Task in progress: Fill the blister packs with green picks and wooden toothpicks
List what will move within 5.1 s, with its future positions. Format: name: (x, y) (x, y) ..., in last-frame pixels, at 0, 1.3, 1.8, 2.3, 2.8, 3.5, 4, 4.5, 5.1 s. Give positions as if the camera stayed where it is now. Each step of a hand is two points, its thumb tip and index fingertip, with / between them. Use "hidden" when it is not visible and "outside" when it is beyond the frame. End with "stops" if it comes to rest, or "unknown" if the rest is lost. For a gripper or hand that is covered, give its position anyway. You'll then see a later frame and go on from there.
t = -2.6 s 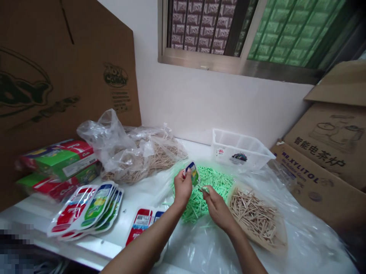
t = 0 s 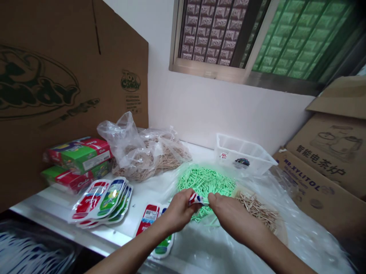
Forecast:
red and green twin pouch: (197, 199) (193, 228) (194, 227) (194, 229) (195, 231) (197, 235) (197, 225) (206, 224) (204, 211)
bunch of green picks: (205, 202) (199, 199) (198, 196) (198, 197) (199, 200) (201, 205) (202, 208) hidden hidden
left hand: (198, 204)/(194, 206) (202, 207)/(197, 216) (200, 203)/(199, 212) (202, 205)/(201, 213) (202, 208)/(203, 215) (205, 214)/(208, 221) (208, 217)/(207, 216) (205, 214)/(202, 227) (206, 205)/(203, 214)
right hand: (217, 206)/(211, 208) (202, 199)/(202, 204) (205, 199)/(206, 205) (204, 199)/(202, 203) (203, 200)/(202, 203) (206, 204)/(206, 207) (207, 209)/(199, 197) (236, 207)/(230, 208) (244, 219)/(246, 220)

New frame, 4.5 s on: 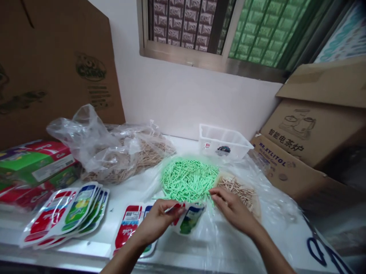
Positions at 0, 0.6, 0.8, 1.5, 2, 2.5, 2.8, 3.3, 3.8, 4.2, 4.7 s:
red and green twin pouch: (185, 217) (184, 204) (184, 202) (201, 174) (224, 166) (220, 169) (212, 176) (193, 188) (193, 199) (189, 207) (186, 201)
bunch of wooden toothpicks: hidden hidden hidden (235, 183) (247, 181) (236, 180) (228, 178) (232, 188) (204, 189) (200, 193) (194, 195)
left hand: (184, 208)/(182, 220) (185, 198)/(184, 208) (185, 196)/(184, 205) (204, 167)/(203, 169) (225, 165)/(227, 162) (219, 167)/(221, 167) (211, 170)/(211, 174) (194, 183)/(196, 188) (196, 193)/(197, 203) (193, 199)/(188, 209) (189, 205)/(185, 208)
right hand: (215, 195)/(210, 196) (225, 203)/(227, 204) (226, 200)/(229, 202) (236, 181)/(234, 181) (243, 172)/(243, 173) (235, 177)/(228, 176) (227, 180)/(222, 178) (234, 190)/(229, 189) (206, 196)/(199, 193) (201, 198)/(200, 204) (195, 202)/(193, 207)

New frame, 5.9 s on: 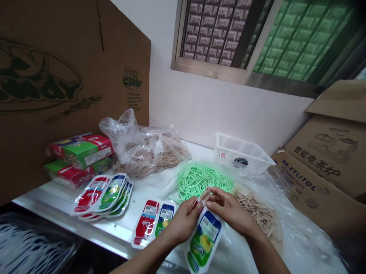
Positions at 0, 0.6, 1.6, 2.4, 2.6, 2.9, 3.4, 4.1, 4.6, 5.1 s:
red and green twin pouch: (201, 236) (201, 240) (196, 245) (195, 245) (195, 246) (197, 248) (199, 248) (200, 249) (203, 236) (179, 212)
bunch of wooden toothpicks: (204, 197) (200, 197) (199, 201) (199, 200) (199, 201) (201, 203) (202, 204) (202, 205) hidden hidden
left hand: (203, 201)/(206, 211) (204, 206)/(210, 209) (204, 210)/(211, 213) (204, 210)/(210, 207) (204, 211)/(210, 211) (206, 213)/(213, 217) (207, 215)/(214, 221) (207, 216)/(214, 227) (202, 218)/(205, 219) (174, 211)/(175, 206)
right hand: (207, 202)/(202, 190) (203, 198)/(200, 200) (205, 201)/(203, 206) (205, 199)/(201, 199) (205, 201)/(203, 204) (206, 203)/(201, 202) (207, 207)/(206, 209) (208, 208)/(206, 211) (205, 212)/(202, 198) (188, 209)/(187, 202)

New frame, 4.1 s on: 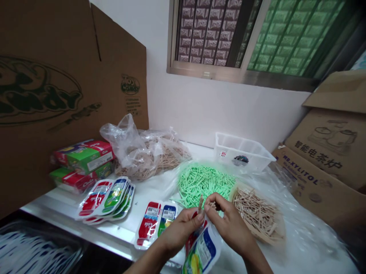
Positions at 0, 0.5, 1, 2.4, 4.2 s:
red and green twin pouch: (199, 247) (203, 234) (180, 211) (104, 195) (104, 195)
red and green twin pouch: (158, 224) (158, 224) (158, 224) (159, 217) (178, 173)
left hand: (206, 214)/(213, 225) (201, 217)/(205, 218) (173, 211)/(175, 206) (151, 209)/(152, 211) (180, 171)/(180, 175)
right hand: (206, 206)/(205, 210) (204, 211)/(201, 197) (187, 209)/(186, 202) (173, 209)/(179, 195) (206, 182)/(205, 185)

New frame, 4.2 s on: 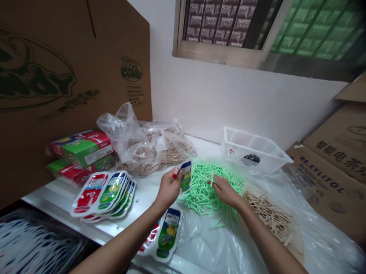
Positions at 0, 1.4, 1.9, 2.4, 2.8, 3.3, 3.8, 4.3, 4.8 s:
red and green twin pouch: (183, 176) hidden (206, 167) (206, 168) (206, 175) (207, 186) (200, 208) (207, 221) (205, 237)
bunch of green picks: (212, 181) (220, 175) (216, 182) (219, 189) (213, 195) (211, 196) (216, 210) (216, 215) (214, 210)
right hand: (212, 183)/(211, 185) (217, 173)/(216, 172) (215, 177)/(210, 176) (221, 175)/(219, 179) (217, 185)/(212, 188) (219, 203)/(213, 203) (221, 216)/(221, 221) (223, 229)/(223, 227) (219, 221)/(206, 193)

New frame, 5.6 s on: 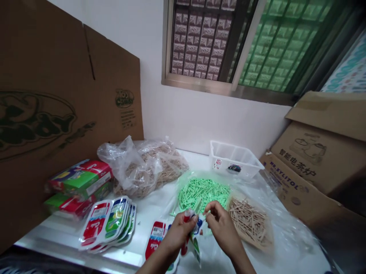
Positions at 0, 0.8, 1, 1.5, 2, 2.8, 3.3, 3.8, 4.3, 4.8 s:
red and green twin pouch: (191, 234) (203, 237) (204, 236) (204, 235) (189, 220) (196, 227) (196, 225) (203, 220) (205, 217) (209, 219)
bunch of green picks: (198, 207) (208, 211) (209, 212) (210, 210) hidden hidden hidden hidden hidden hidden
left hand: (200, 213)/(200, 223) (211, 217)/(212, 228) (213, 217)/(216, 228) (213, 218)/(216, 230) (196, 211)/(194, 220) (202, 220)/(200, 227) (203, 220)/(200, 227) (208, 220)/(208, 214) (204, 215)/(200, 228) (209, 213)/(206, 223)
right hand: (205, 212)/(204, 211) (211, 208)/(209, 214) (212, 210)/(213, 217) (214, 209)/(212, 212) (218, 218)/(216, 220) (214, 201)/(215, 196) (207, 219)/(201, 204) (209, 222)/(205, 203) (236, 212)/(230, 205) (239, 207)/(236, 202)

